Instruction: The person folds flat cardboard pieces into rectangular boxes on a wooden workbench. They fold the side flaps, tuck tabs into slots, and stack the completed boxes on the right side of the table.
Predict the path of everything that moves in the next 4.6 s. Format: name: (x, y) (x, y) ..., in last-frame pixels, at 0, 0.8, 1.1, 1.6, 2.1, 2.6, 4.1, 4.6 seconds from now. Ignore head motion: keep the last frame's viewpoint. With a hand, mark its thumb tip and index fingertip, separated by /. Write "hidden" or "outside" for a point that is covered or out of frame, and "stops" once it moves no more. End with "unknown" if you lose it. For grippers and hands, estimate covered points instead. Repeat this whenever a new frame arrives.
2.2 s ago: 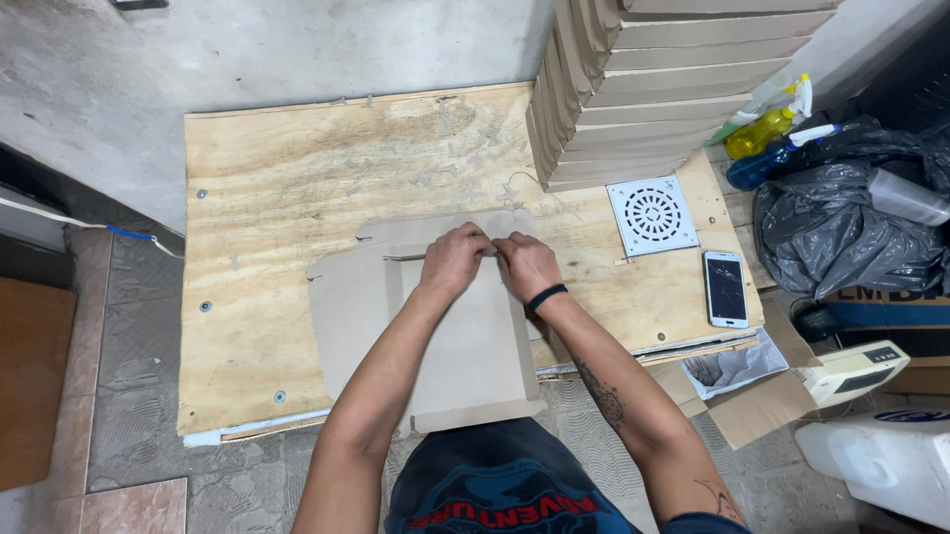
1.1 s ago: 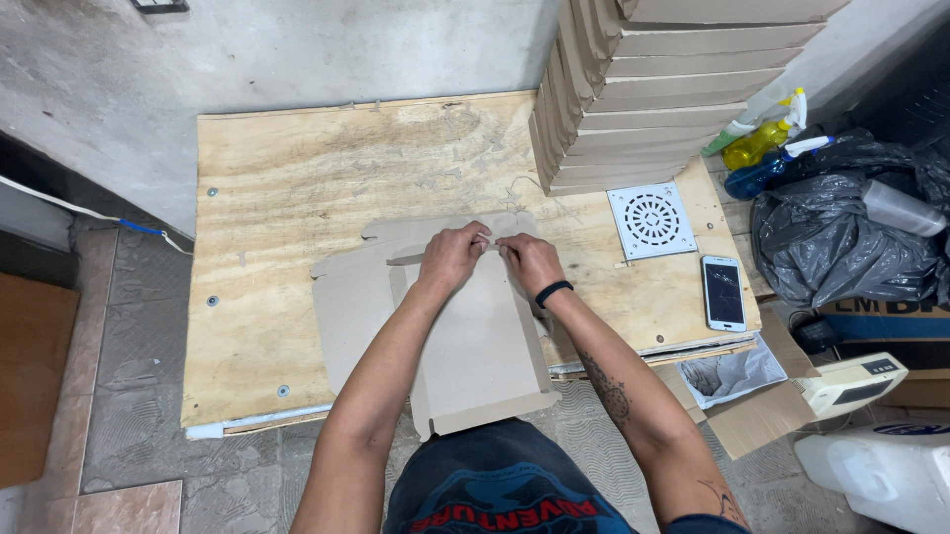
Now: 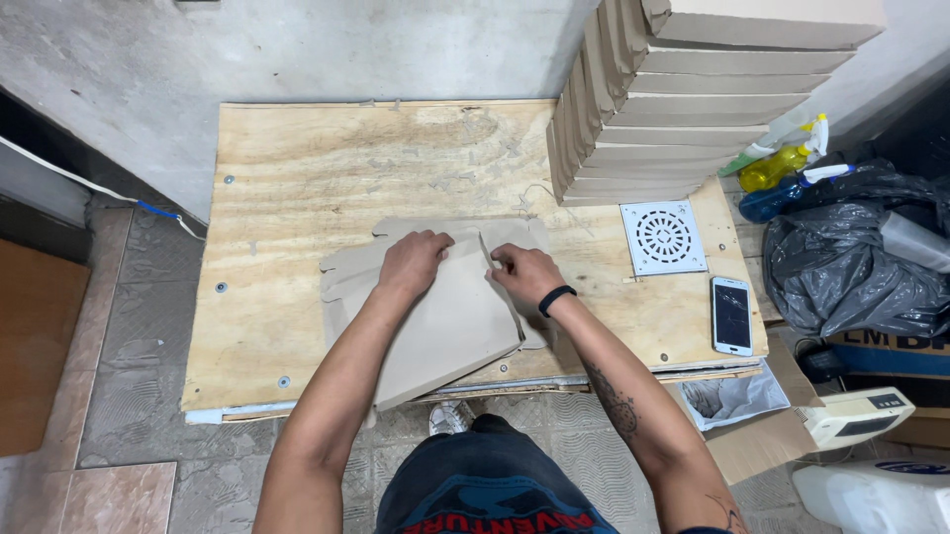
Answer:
left hand: (443, 250)/(449, 246) (455, 265)/(470, 250) (456, 266)/(470, 250) (459, 268)/(472, 254) (469, 263)/(478, 257) (468, 263)/(471, 267) (408, 249)/(400, 220) (401, 233)/(410, 220)
right hand: (494, 273)/(494, 259) (504, 263)/(493, 259) (505, 264)/(493, 252) (499, 250)/(496, 253) (500, 254)/(495, 247) (493, 257)/(484, 254) (502, 257)/(498, 252) (514, 301)/(513, 293)

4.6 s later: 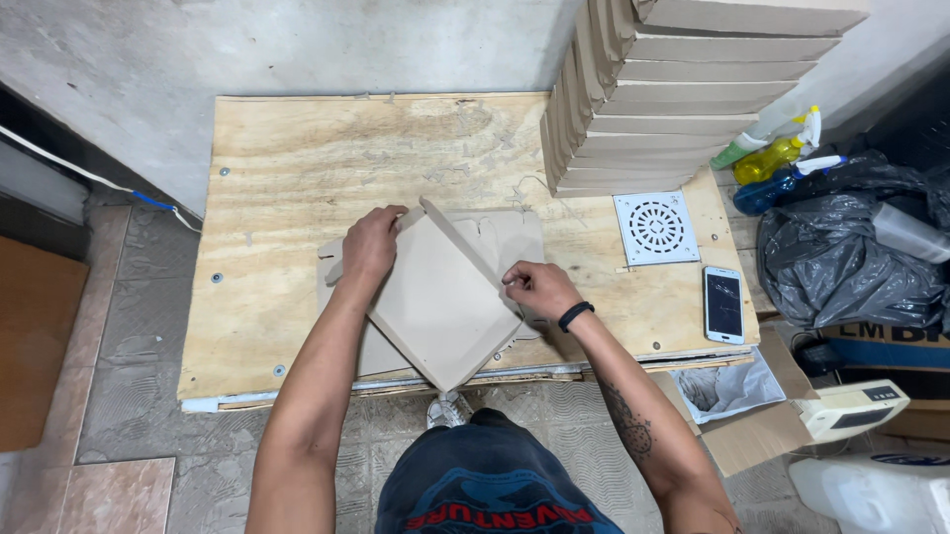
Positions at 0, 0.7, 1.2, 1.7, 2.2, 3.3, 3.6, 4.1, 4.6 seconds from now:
folded cardboard tray: (435, 295) (447, 315) stops
left hand: (395, 224)/(404, 211) (466, 242)/(478, 231) (468, 244)/(475, 230) (467, 245)/(474, 231) (467, 245)/(475, 231) (467, 248)/(473, 247) (466, 249)/(471, 248) (461, 241)/(465, 232) (443, 241)/(449, 224)
right hand: (508, 291)/(507, 283) (498, 255)/(497, 233) (499, 256)/(497, 236) (500, 251)/(494, 237) (504, 250)/(492, 247) (494, 238)/(488, 233) (485, 240)/(482, 236) (480, 247)/(475, 241) (485, 238)/(477, 235)

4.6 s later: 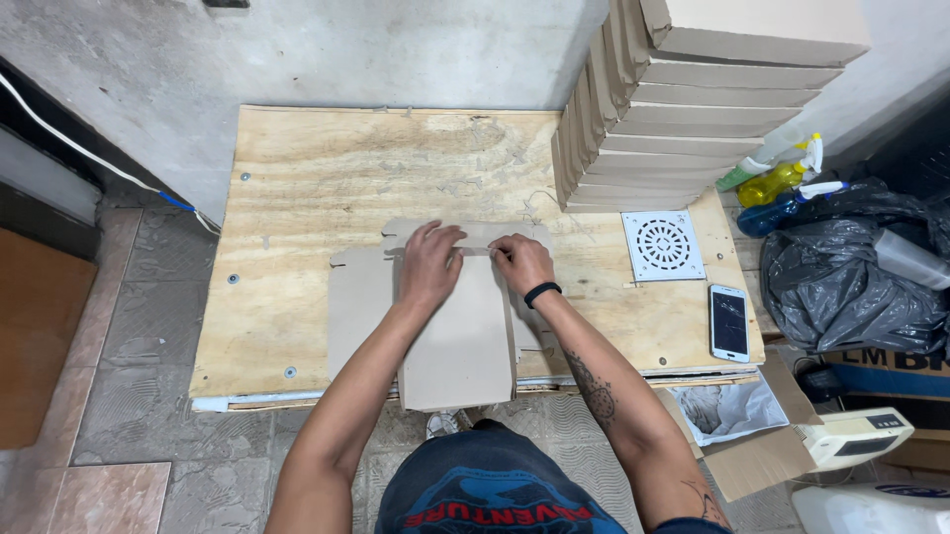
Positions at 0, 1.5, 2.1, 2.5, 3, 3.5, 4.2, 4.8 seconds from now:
folded cardboard tray: (456, 328) (436, 309) stops
left hand: (459, 251)/(466, 235) (475, 262)/(491, 247) (474, 263)/(490, 247) (477, 260)/(491, 251) (481, 256)/(487, 260) (479, 259)/(487, 261) (480, 259)/(484, 256) (480, 255)/(485, 250)
right hand: (499, 250)/(491, 247) (513, 269)/(504, 259) (509, 263)/(503, 254) (509, 256)/(506, 257) (508, 254)/(503, 253) (500, 256)/(496, 253) stops

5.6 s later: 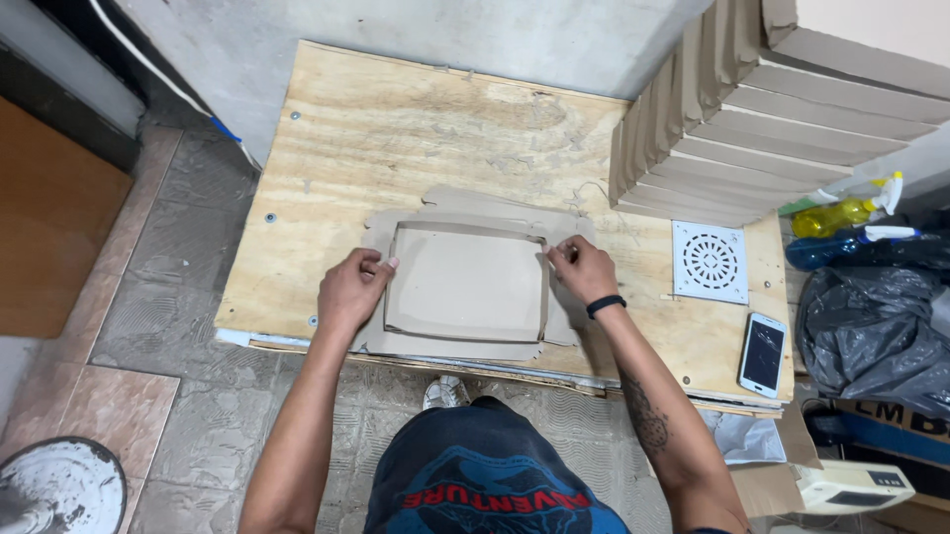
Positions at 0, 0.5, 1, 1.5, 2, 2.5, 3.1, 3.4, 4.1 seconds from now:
folded cardboard tray: (466, 283) (385, 245) (251, 279) (277, 274) (293, 265) stops
flat die-cut cardboard sheet: (450, 289) (450, 289) (450, 289) (469, 295) (483, 289) (501, 283) (504, 273) stops
left hand: (391, 266)/(379, 260) (306, 286)/(296, 265) (175, 342)/(160, 327) (211, 338)/(188, 319) (347, 318)/(337, 300) (433, 339)/(413, 293) (474, 339)/(463, 285) (486, 326)/(476, 285) (487, 330)/(472, 292)
right hand: (547, 251)/(557, 252) (470, 232)/(470, 212) (342, 256)/(328, 235) (381, 281)/(372, 259) (547, 248)/(554, 231) (573, 270)/(592, 250) (537, 225)/(538, 206) (523, 216)/(529, 202) (522, 236)/(528, 213)

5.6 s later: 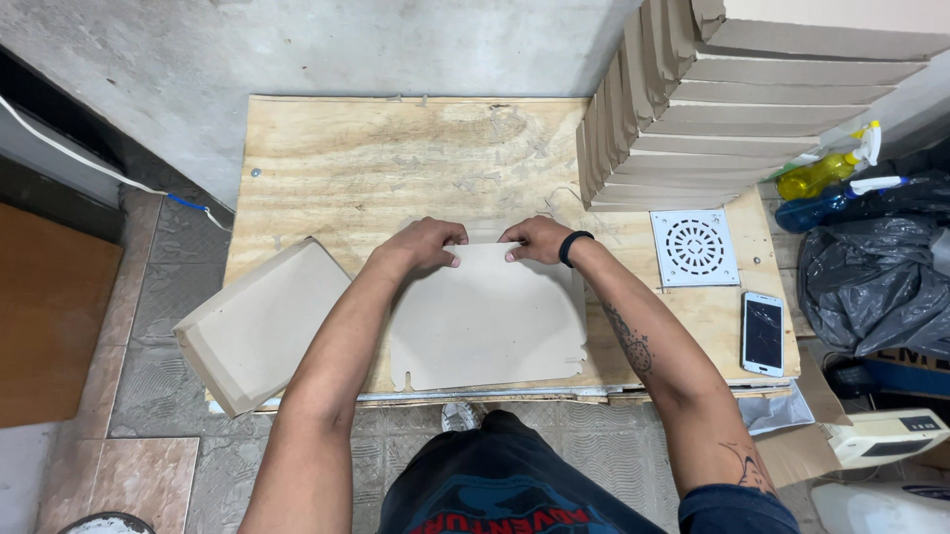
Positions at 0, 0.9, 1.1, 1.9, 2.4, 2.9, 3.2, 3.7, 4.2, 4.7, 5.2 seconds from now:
left hand: (456, 263)/(464, 247) (452, 262)/(462, 260) (450, 276)/(464, 269) (469, 291)/(472, 265) (485, 288)/(486, 264) (459, 284)/(458, 265) (420, 283)/(421, 265) (477, 294)/(471, 268) (471, 297)/(470, 264) stops
right hand: (505, 258)/(498, 250) (519, 262)/(517, 261) (521, 272)/(513, 268) (501, 277)/(500, 270) (503, 284)/(498, 269) (511, 278)/(506, 269) (520, 274)/(510, 268) (513, 275)/(507, 272) (503, 276)/(496, 253) (562, 275)/(558, 263) (510, 287)/(504, 261)

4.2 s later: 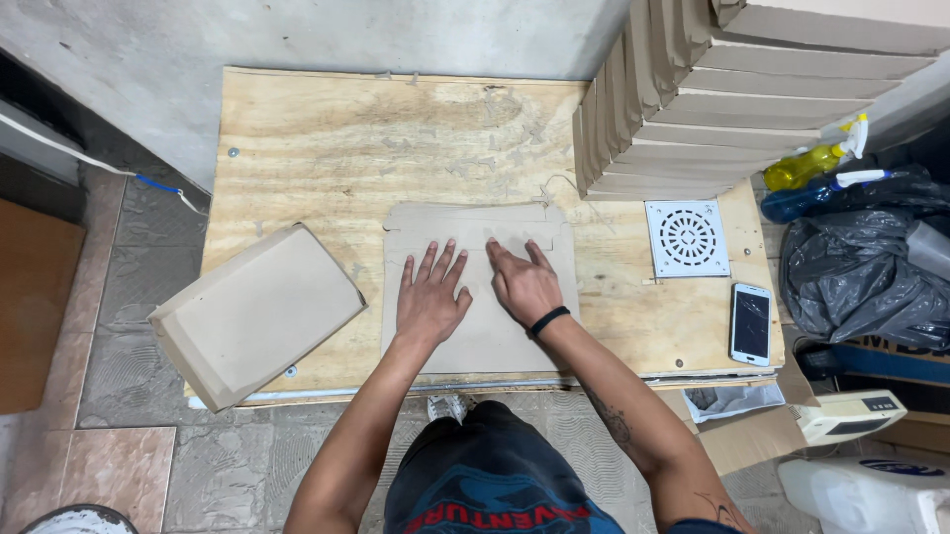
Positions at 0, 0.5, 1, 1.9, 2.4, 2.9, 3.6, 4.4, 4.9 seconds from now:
flat die-cut cardboard sheet: (479, 307) (479, 308) (477, 308) (479, 306) (482, 306) (482, 309) (498, 280) (491, 322) (484, 323)
left hand: (466, 289)/(464, 255) (465, 292)/(464, 256) (466, 292)/(464, 255) (456, 272)/(448, 243) (432, 277)/(406, 246) (427, 280)/(405, 250) (430, 239)/(425, 218) (480, 235)/(487, 223) (462, 239)/(481, 231)
right hand: (498, 268)/(491, 244) (557, 267)/(553, 254) (505, 279)/(499, 252) (539, 263)/(540, 231) (484, 270)/(487, 245) (510, 277)/(518, 246) (567, 241)/(563, 242) (514, 234)/(506, 216) (512, 240)/(508, 229)

